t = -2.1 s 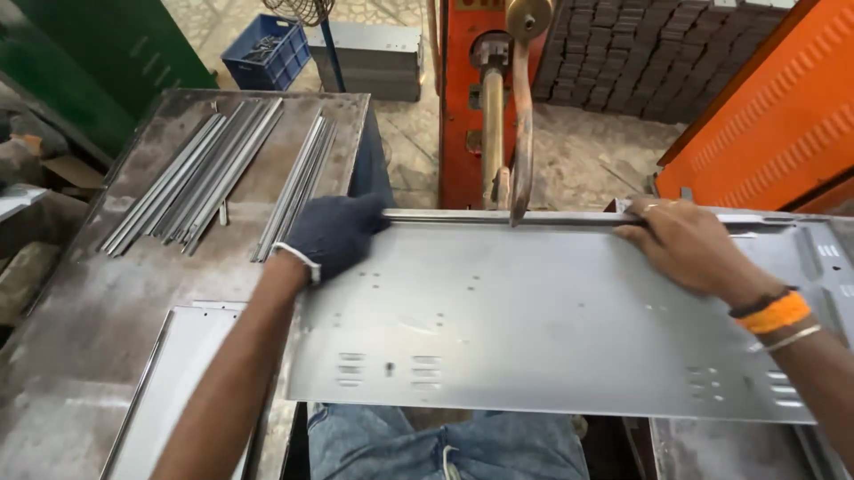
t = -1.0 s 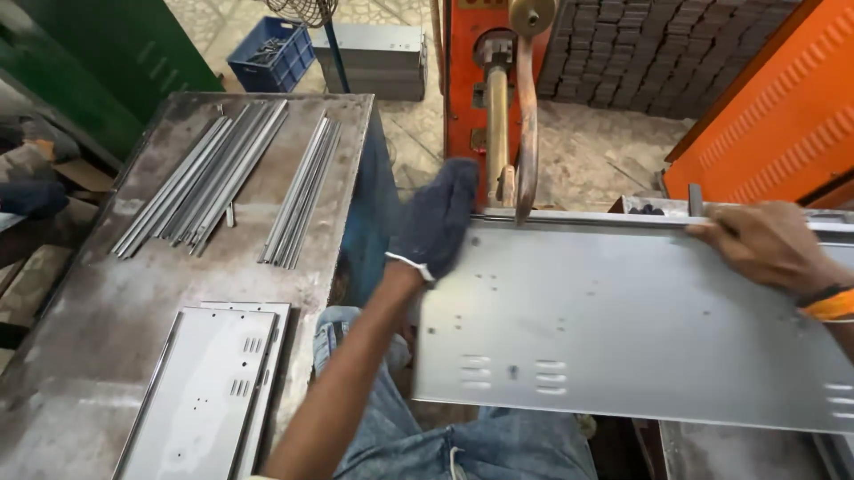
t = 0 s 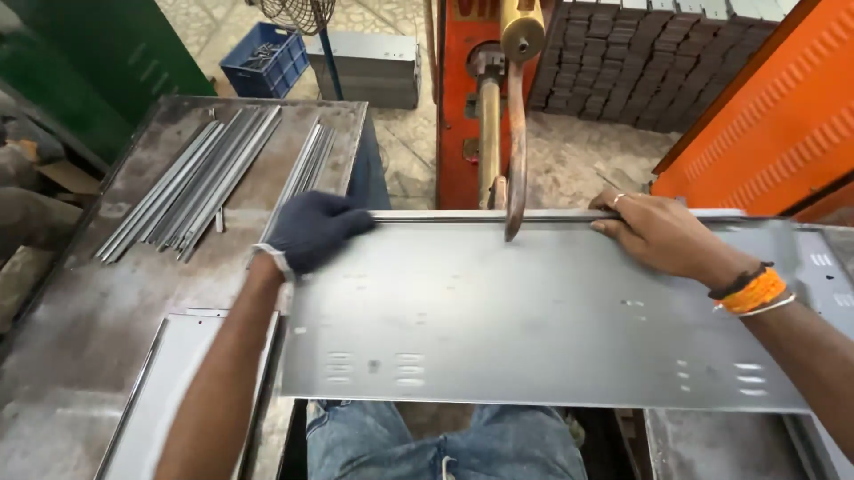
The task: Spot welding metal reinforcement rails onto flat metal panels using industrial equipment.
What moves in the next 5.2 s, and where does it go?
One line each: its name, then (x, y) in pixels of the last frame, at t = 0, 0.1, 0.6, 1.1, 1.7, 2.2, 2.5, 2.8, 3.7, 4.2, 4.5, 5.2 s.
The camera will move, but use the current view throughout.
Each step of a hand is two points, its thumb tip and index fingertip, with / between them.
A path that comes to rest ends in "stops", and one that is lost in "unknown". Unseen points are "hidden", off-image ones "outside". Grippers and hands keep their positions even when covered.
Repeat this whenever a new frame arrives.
grey vented metal panel: (547, 309) (503, 306) (425, 310) (414, 316) (320, 306) (309, 321) (340, 393) (413, 443) (312, 422) (176, 470) (246, 389) (246, 389)
long flat metal guide bar: (547, 213) (511, 211) (439, 215) (432, 223) (357, 215) (344, 236) (363, 274) (420, 331) (608, 304) (430, 312) (432, 357) (824, 392)
thin metal reinforcement rail: (547, 221) (511, 217) (439, 222) (431, 230) (355, 222) (341, 241) (361, 283) (419, 340) (269, 366) (93, 443) (120, 465) hidden
left hand: (373, 217)/(364, 224) (329, 221)/(323, 231) (467, 235)/(457, 219) (483, 236)/(461, 235) (402, 224)/(386, 225) (391, 247)/(371, 250) (413, 281)/(391, 283) (475, 337)/(455, 333) (326, 326)/(335, 320) (104, 412)/(94, 407) (382, 346)/(395, 342) (614, 382)/(622, 383)
right hand: (601, 221)/(609, 209) (596, 218)/(603, 206) (544, 227)/(557, 232) (544, 232)/(553, 227) (547, 227)/(552, 217) (545, 236)/(554, 237) (571, 264)/(570, 263) (552, 352)/(549, 313) (704, 349)/(714, 340) (508, 351)/(513, 344) (498, 386)/(513, 377) (787, 368)/(813, 383)

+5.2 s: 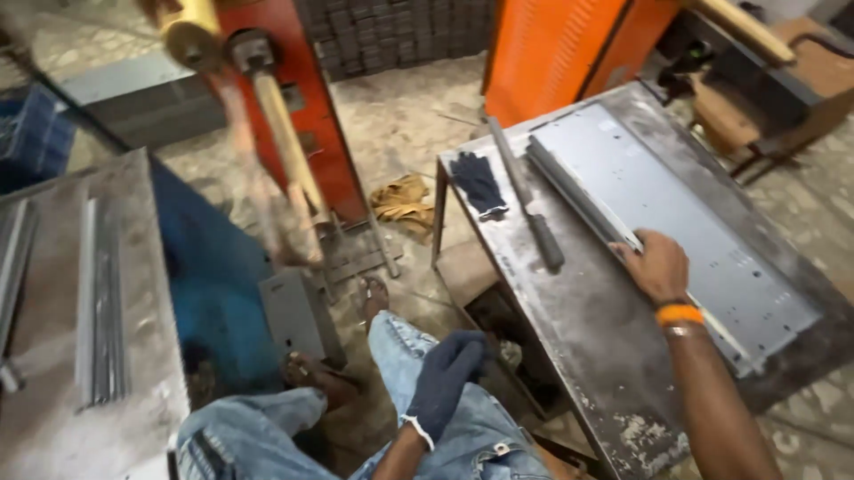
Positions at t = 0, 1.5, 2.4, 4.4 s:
grey vented metal panel: (674, 233) (531, 123) (283, 312) (334, 242)
long flat metal guide bar: (640, 253) (683, 83) (628, 268) (307, 159)
left hand: (480, 348)/(489, 343) (441, 217)/(441, 210) (314, 367)/(313, 343) (138, 382)/(132, 391)
right hand: (610, 247)/(632, 249) (616, 166)/(627, 193) (628, 219)/(621, 227) (368, 162)/(376, 163)

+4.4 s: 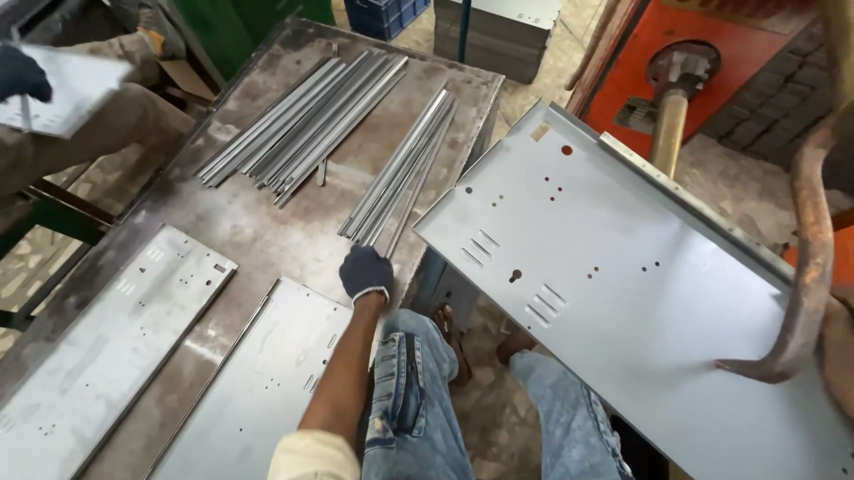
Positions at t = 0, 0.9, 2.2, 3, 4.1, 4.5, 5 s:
grey vented metal panel: (654, 313) (690, 351) (708, 380) (691, 382) (723, 378) outside outside
long flat metal guide bar: (727, 229) (760, 260) (756, 263) (747, 262) (767, 268) (758, 366) (755, 378)
thin metal reinforcement rail: (419, 187) (434, 290) (747, 278) (734, 275) (761, 279) (754, 375) (751, 387)
left hand: (381, 258)/(372, 260) (222, 377)/(234, 359) (497, 194)/(490, 202) (503, 218)/(513, 181) (510, 212)/(512, 207) (496, 291)/(495, 278) (507, 307)/(507, 291)
right hand: (826, 300)/(817, 301) (777, 268)/(780, 264) (766, 279)/(760, 270) (740, 280)/(744, 258) outside outside outside

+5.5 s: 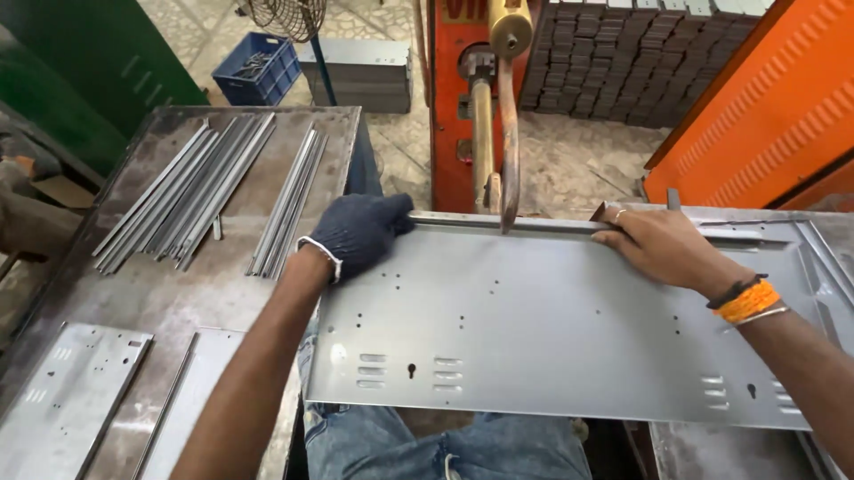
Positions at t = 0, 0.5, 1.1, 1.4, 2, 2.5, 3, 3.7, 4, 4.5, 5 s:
grey vented metal panel: (567, 320) (608, 336) (640, 322) (667, 332) (606, 316) (487, 305) (453, 311) (415, 315) (353, 318) (362, 327) (423, 420)
long flat metal guide bar: (574, 224) (608, 235) (636, 221) (661, 231) (607, 218) (498, 211) (457, 219) (423, 221) (364, 224) (370, 235) (427, 331)
thin metal reinforcement rail: (574, 231) (609, 239) (637, 230) (663, 239) (608, 226) (499, 217) (459, 224) (423, 223) (364, 226) (369, 237) (428, 342)
left hand: (396, 225)/(400, 216) (441, 231)/(442, 222) (470, 200)/(461, 206) (490, 198)/(498, 192) (447, 209)/(442, 213) (376, 208)/(368, 190) (491, 230)/(486, 227) (472, 227)/(462, 225) (403, 229)/(399, 230) (407, 248)/(394, 251) (466, 338)/(462, 335)
right hand: (599, 236)/(607, 224) (649, 247)/(657, 240) (670, 230)/(685, 226) (708, 244)/(729, 232) (636, 231)/(651, 217) (582, 217)/(590, 221) (547, 225)/(569, 232) (546, 227)/(557, 222) (570, 227)/(561, 222) (563, 238)/(549, 237) (558, 348)/(550, 305)

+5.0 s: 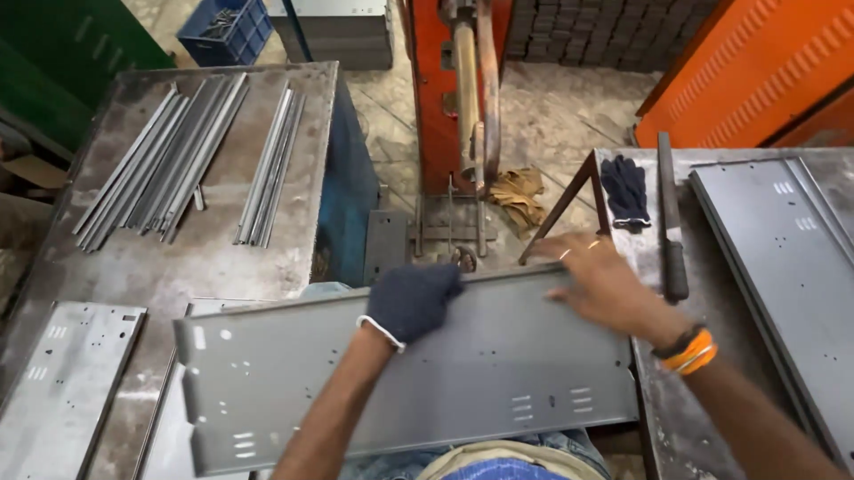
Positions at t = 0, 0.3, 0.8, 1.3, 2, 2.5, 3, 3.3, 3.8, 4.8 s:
grey vented metal panel: (414, 371) (435, 386) (439, 379) (252, 403) (188, 358) stops
grey vented metal panel: (790, 287) (790, 287) (790, 287) (790, 287) (790, 287) (790, 287) outside outside outside (515, 177)
long flat metal guide bar: (414, 287) (450, 308) (586, 292) (450, 256) (455, 304) (787, 323) outside outside outside (607, 134)
thin metal reinforcement rail: (414, 293) (439, 315) (424, 309) (149, 372) (120, 388) hidden hidden hidden hidden hidden
left hand: (454, 291)/(450, 289) (480, 318)/(466, 303) (441, 318)/(438, 301) (185, 345)/(188, 334) (405, 270)/(422, 282) (675, 309)/(672, 303) (674, 304)/(677, 310) (679, 254)/(670, 249) (630, 232)/(609, 230) (507, 254)/(518, 225)
right hand: (545, 293)/(536, 252) (519, 318)/(522, 286) (603, 301)/(618, 271) (527, 298)/(535, 292) (493, 325)/(512, 319) (769, 311)/(773, 301) (812, 282)/(819, 280) outside outside/(832, 202) (574, 150)/(570, 136)

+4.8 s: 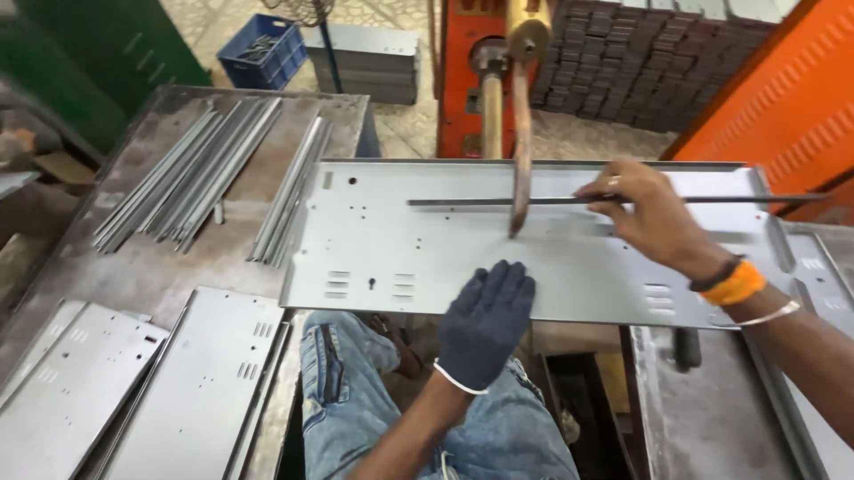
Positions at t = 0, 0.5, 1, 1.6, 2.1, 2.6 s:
grey vented metal panel: (534, 243) (488, 234) (473, 214) (437, 203) (444, 210) (476, 224)
long flat metal guide bar: (621, 200) (545, 169) (546, 167) (523, 164) (523, 162) (544, 167)
thin metal reinforcement rail: hidden hidden (281, 178) (288, 188) (299, 190) (295, 160)
left hand: (514, 306)/(527, 279) (493, 304)/(499, 280) (289, 251)/(283, 246) (275, 257)/(276, 260) (284, 265)/(285, 268) (275, 248)/(282, 242)
right hand: (588, 212)/(584, 198) (542, 171)/(547, 172) (554, 170)/(566, 175) (555, 173)/(561, 169) (552, 174)/(560, 174) (550, 169)/(554, 157)

